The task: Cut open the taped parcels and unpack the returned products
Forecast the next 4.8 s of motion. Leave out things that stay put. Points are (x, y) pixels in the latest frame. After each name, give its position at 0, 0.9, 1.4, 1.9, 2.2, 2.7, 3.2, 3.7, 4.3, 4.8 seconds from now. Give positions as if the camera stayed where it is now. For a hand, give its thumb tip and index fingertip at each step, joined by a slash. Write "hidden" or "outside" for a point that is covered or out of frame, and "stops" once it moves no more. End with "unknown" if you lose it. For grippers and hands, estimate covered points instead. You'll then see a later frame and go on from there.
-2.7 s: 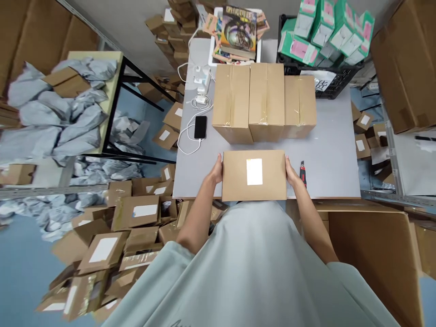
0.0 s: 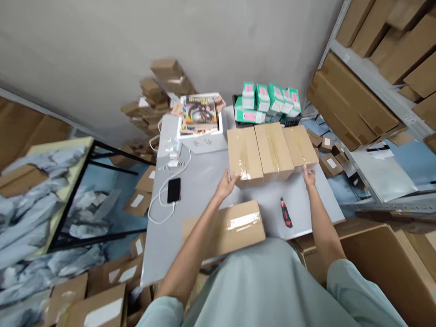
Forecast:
taped cardboard parcel with white label: (226, 231) (226, 231) (221, 234) (220, 235) (220, 234) (221, 233) (223, 234) (224, 232) (222, 237) (216, 227)
red and black utility knife: (286, 213) (281, 203) (228, 242) (216, 246) (212, 246) (221, 243) (241, 235) (280, 224) (299, 212) (264, 213)
tall taped cardboard parcel: (274, 150) (271, 141) stops
left hand: (239, 175)/(231, 169) (198, 254)/(192, 227) (196, 261)/(193, 232) (197, 261)/(194, 233) (200, 258)/(194, 234) (201, 258)/(195, 235) (199, 259)/(196, 233) (203, 259)/(196, 231) (191, 255)/(183, 236) (176, 256)/(170, 243)

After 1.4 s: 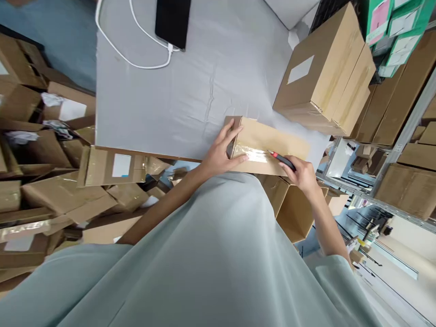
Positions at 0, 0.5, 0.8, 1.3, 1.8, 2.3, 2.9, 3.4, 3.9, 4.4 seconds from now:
taped cardboard parcel with white label: (267, 147) (262, 147) (262, 146) (264, 146) (268, 148) (265, 146) (261, 149) (257, 136) (283, 154) (287, 154)
red and black utility knife: (282, 160) (266, 156) (265, 155) (272, 156) (285, 159) (309, 167) (312, 164) (301, 152) (324, 160) (324, 162)
left hand: (249, 160)/(242, 127) (249, 160)/(244, 128) (249, 158)/(246, 130) (248, 159)/(244, 131) (250, 160)/(241, 129) (251, 161)/(235, 125) (241, 151)/(218, 120) (212, 140)/(180, 113) unknown
right hand: (281, 163)/(281, 160) (264, 160)/(269, 160) (266, 159)/(273, 160) (278, 163)/(283, 161) (292, 164)/(294, 163) (314, 171)/(316, 171) (306, 166)/(309, 171) (300, 154)/(291, 157) (322, 161)/(318, 158) (322, 163)/(322, 159)

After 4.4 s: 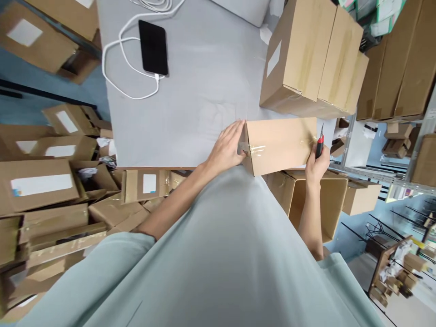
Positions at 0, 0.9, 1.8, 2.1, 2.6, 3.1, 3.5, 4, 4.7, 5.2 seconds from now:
taped cardboard parcel with white label: (278, 145) (278, 145) (277, 149) (278, 151) (277, 146) (279, 145) (273, 143) (277, 141) (278, 140) (271, 138)
red and black utility knife: (320, 145) (256, 164) (254, 170) (255, 180) (299, 180) (313, 148) (310, 152) (314, 158) (306, 153) (307, 155)
left hand: (243, 151)/(246, 120) (248, 152)/(248, 121) (247, 153)/(250, 124) (247, 155)/(250, 125) (251, 155)/(250, 121) (247, 153)/(252, 120) (246, 145)/(248, 112) (300, 140)/(306, 123) (301, 131)/(304, 125) (300, 131)/(306, 125)
right hand: (316, 147)/(317, 143) (257, 176)/(260, 156) (257, 187)/(261, 163) (256, 197)/(260, 173) (291, 187)/(301, 174) (310, 155)/(315, 144) (307, 156)/(309, 148) (312, 159)/(302, 160) (303, 155)/(300, 152) (308, 162)/(306, 148)

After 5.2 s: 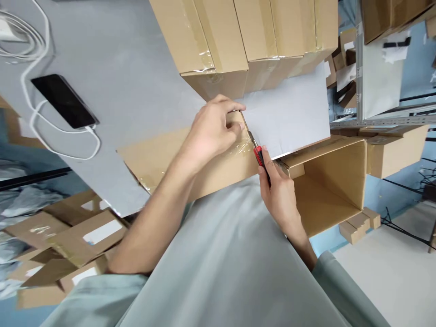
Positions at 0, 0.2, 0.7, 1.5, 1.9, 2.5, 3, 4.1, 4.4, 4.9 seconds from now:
taped cardboard parcel with white label: (194, 159) (191, 161) (189, 160) (178, 171) (179, 175) (224, 151) (186, 168) (192, 164) (197, 162) (209, 157)
red and black utility knife: (260, 158) (259, 157) (261, 164) (269, 132) (245, 132) (271, 130) (191, 183) (180, 177) (200, 168) (265, 142)
left hand: (239, 126)/(248, 111) (244, 123)/(250, 110) (246, 121)/(250, 110) (143, 174)/(108, 149) (88, 199)/(90, 181) (168, 157)/(174, 148) (175, 193)/(167, 162) (175, 190)/(168, 159) (172, 190)/(166, 158) (179, 186)/(165, 157)
right hand: (262, 169)/(259, 146) (260, 171)/(259, 148) (263, 182)/(262, 158) (262, 133)/(264, 137) (238, 139)/(246, 144) (264, 140)/(273, 135) (191, 192)/(190, 173) (196, 178)/(188, 169) (221, 168)/(208, 161) (280, 141)/(265, 137)

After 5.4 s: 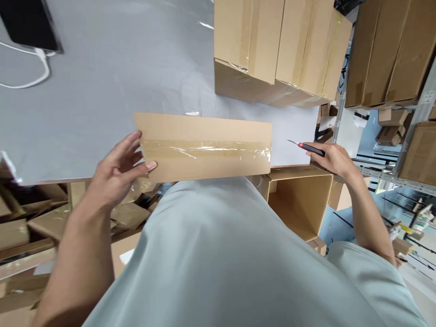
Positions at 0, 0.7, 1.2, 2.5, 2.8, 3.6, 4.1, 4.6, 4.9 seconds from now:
taped cardboard parcel with white label: (206, 148) (191, 152) (236, 144) (212, 143) (208, 144) (205, 147) (209, 145) (193, 142) (208, 141)
red and black utility knife: (309, 148) (263, 147) (277, 150) (165, 170) (161, 172) (166, 194) (284, 168) (266, 163) (264, 157)
left hand: (163, 166)/(145, 128) (113, 162)/(94, 132) (186, 154)/(169, 123) (178, 151)/(156, 100) (171, 150)/(157, 101) (171, 154)/(158, 103) (156, 150)/(136, 92) (125, 124)/(116, 89) (222, 115)/(227, 93)
right hand: (306, 153)/(303, 148) (254, 152)/(254, 157) (270, 154)/(281, 141) (159, 189)/(176, 149) (154, 191)/(172, 153) (160, 223)/(177, 186) (272, 166)/(271, 177) (257, 166)/(256, 178) (255, 163)/(253, 168)

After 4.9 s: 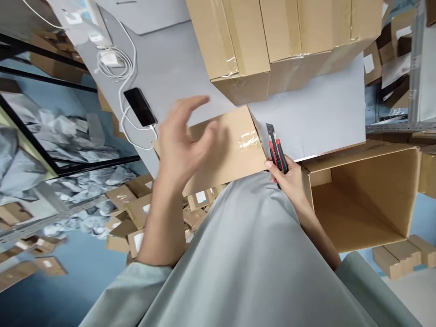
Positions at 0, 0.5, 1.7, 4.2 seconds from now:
taped cardboard parcel with white label: (217, 152) (214, 153) (207, 155) (233, 153)
red and black utility knife: (277, 151) (277, 154) (274, 166) (295, 129)
left hand: (214, 126)/(212, 103) (256, 117)/(256, 110) (257, 118)/(257, 113) unknown
right hand: (266, 160)/(270, 165) (276, 166)/(275, 144) (272, 188)/(268, 151) (281, 131)/(289, 135)

